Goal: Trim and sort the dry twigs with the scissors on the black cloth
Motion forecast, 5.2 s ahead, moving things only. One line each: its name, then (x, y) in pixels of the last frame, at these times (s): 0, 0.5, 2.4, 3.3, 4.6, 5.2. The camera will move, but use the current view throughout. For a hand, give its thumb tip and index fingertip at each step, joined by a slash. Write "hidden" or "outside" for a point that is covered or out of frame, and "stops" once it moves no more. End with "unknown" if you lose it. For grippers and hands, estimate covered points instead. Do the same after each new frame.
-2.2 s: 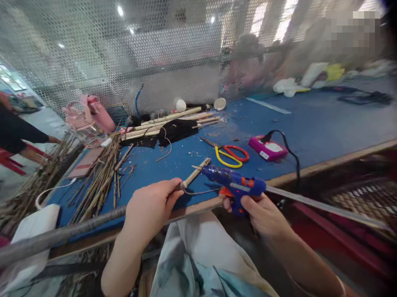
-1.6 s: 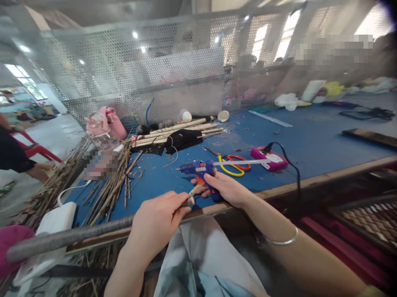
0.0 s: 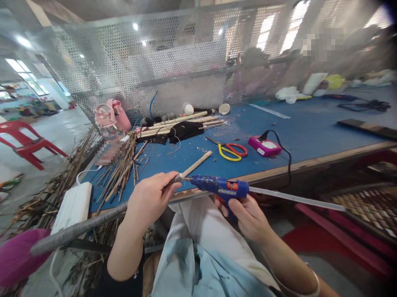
blue hot glue gun: (223, 189) (223, 189) (230, 115) (239, 126) stops
right hand: (228, 199)/(220, 209) (227, 198)/(220, 206) (239, 119)/(236, 115) (183, 194)/(177, 196) (184, 193)/(178, 197) (180, 171)/(181, 175)

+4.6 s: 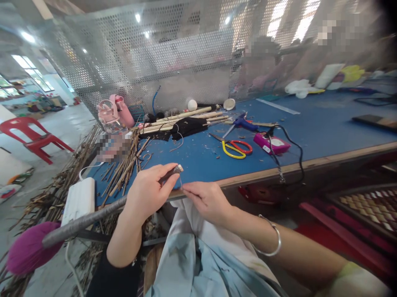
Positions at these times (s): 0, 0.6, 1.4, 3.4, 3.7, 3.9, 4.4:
gray yarn-wrapped stick with magenta end: (107, 211) (108, 218) (115, 223) hidden (146, 207) (149, 196) (137, 157)
left hand: (178, 177)/(179, 167) (181, 188)/(186, 179) (205, 187)/(209, 170) unknown
right hand: (185, 190)/(179, 194) (182, 168)/(182, 172) (213, 188)/(207, 190) unknown

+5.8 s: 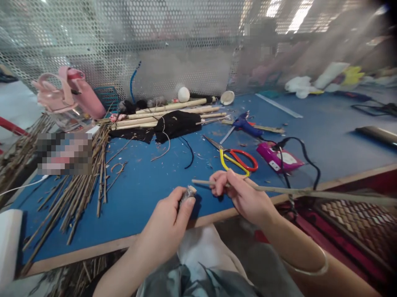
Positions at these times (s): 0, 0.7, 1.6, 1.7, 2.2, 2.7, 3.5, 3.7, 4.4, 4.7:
gray yarn-wrapped stick with magenta end: (188, 195) (198, 199) (202, 207) (202, 207) (202, 206) (202, 205) (200, 204) (199, 205) (199, 202) (184, 199)
thin dry twig: hidden hidden (241, 162) (238, 162) (250, 162) (259, 160) hidden hidden (274, 174) (339, 172)
left hand: (194, 197)/(194, 205) (203, 203)/(203, 210) (207, 210)/(208, 218) (207, 211)/(209, 218) (207, 210)/(209, 216) (207, 212)/(207, 218) (207, 210)/(206, 218) (206, 210)/(206, 217) (206, 209)/(203, 211) (195, 201)/(191, 201)
right hand: (227, 169)/(218, 191) (227, 189)/(226, 182) (213, 171)/(214, 178) (210, 171)/(213, 177) (222, 164)/(224, 172) (221, 167)/(223, 174) (232, 180)/(231, 189) (223, 184)/(223, 193) (225, 169)/(224, 176) (225, 168)/(223, 174)

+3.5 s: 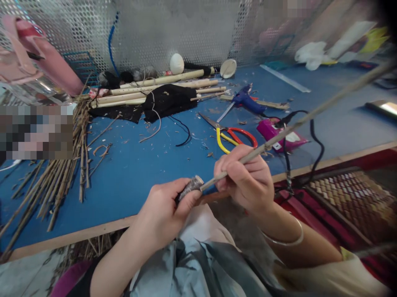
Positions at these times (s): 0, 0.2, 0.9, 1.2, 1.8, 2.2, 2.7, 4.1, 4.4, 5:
blue hot glue gun: (247, 101) (247, 101) (247, 101) (247, 101) (247, 101) (247, 101) (247, 101) (262, 51) (238, 108) (239, 175)
gray yarn-wrapped stick with magenta end: (191, 186) (190, 187) (190, 184) (173, 182) (177, 180) (175, 185) (173, 184) (169, 188) (167, 187) (166, 183)
thin dry twig: hidden hidden hidden hidden hidden hidden (174, 129) (154, 131) stops
left hand: (197, 193)/(197, 200) (197, 192)/(198, 199) (197, 192)/(194, 193) (184, 183)/(181, 184) (172, 184)/(176, 199) (171, 180)/(176, 199) (172, 184)/(167, 207) (178, 194)/(165, 205) (178, 190)/(166, 204) (177, 186)/(169, 200)
right hand: (227, 158)/(225, 169) (216, 164)/(216, 174) (220, 147)/(219, 155) (219, 146)/(218, 154) (222, 146)/(219, 155) (224, 138)/(217, 152) (182, 152)/(199, 157) (251, 66)/(251, 76) (242, 124)/(231, 129) (264, 190)/(237, 189)

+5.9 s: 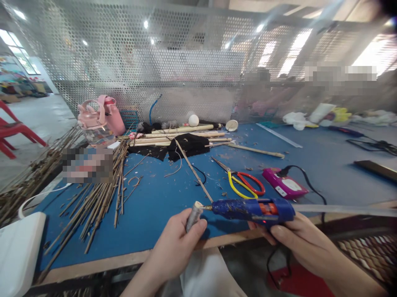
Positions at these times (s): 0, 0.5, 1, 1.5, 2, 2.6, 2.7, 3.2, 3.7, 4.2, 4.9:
blue hot glue gun: (256, 212) (258, 215) (251, 145) (248, 148) (252, 152) stops
gray yarn-wrapped stick with magenta end: (194, 215) (194, 216) (193, 218) (194, 217) (190, 218) (179, 207) stops
thin dry twig: (194, 171) (194, 171) (194, 171) (194, 171) (194, 171) (240, 149) (239, 157) (239, 150) (238, 151) (222, 156) (228, 153)
left hand: (205, 219)/(196, 233) (204, 218)/(196, 233) (204, 218)/(195, 232) (203, 221)/(195, 233) (201, 219)/(191, 232) (191, 208)/(181, 221) (192, 208)/(181, 221) (193, 208)/(183, 221) (193, 208)/(183, 222) (193, 208)/(182, 220) (190, 208)/(184, 219)
right hand: (267, 227)/(254, 230) (267, 231)/(255, 235) (257, 152)/(251, 140) (255, 153)/(248, 145) (205, 183)/(217, 187) (214, 161)/(213, 163) (213, 165)/(210, 170) (209, 169)/(208, 175) (208, 169)/(207, 175) (204, 168)/(205, 173) (210, 161)/(210, 168)

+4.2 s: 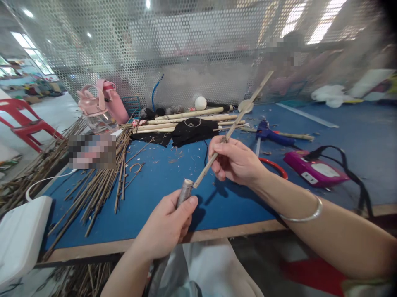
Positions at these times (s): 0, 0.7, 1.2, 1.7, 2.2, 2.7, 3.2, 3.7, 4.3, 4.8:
gray yarn-wrapped stick with magenta end: (184, 194) (183, 193) (185, 193) (187, 192) (188, 193) (191, 193) (190, 193) (184, 217) (169, 188) (185, 182)
thin dry twig: (233, 129) (242, 122) (236, 127) (241, 120) (242, 119) (245, 113) (248, 98) (278, 103) (247, 85) (242, 113)
left hand: (197, 194)/(185, 208) (193, 194)/(186, 206) (184, 195)/(193, 207) (190, 197)/(195, 202) (192, 197)/(196, 203) (195, 198)/(197, 207) (194, 198)/(196, 208) (184, 221)/(192, 223) (165, 190)/(173, 197) (185, 182)/(191, 193)
right hand: (210, 147)/(211, 153) (218, 136)/(218, 147) (216, 147)/(217, 157) (213, 150)/(214, 158) (212, 149)/(214, 158) (212, 136)/(216, 146) (205, 142)/(209, 152) (207, 138)/(205, 146) (194, 133)/(196, 138) (214, 138)/(209, 145)

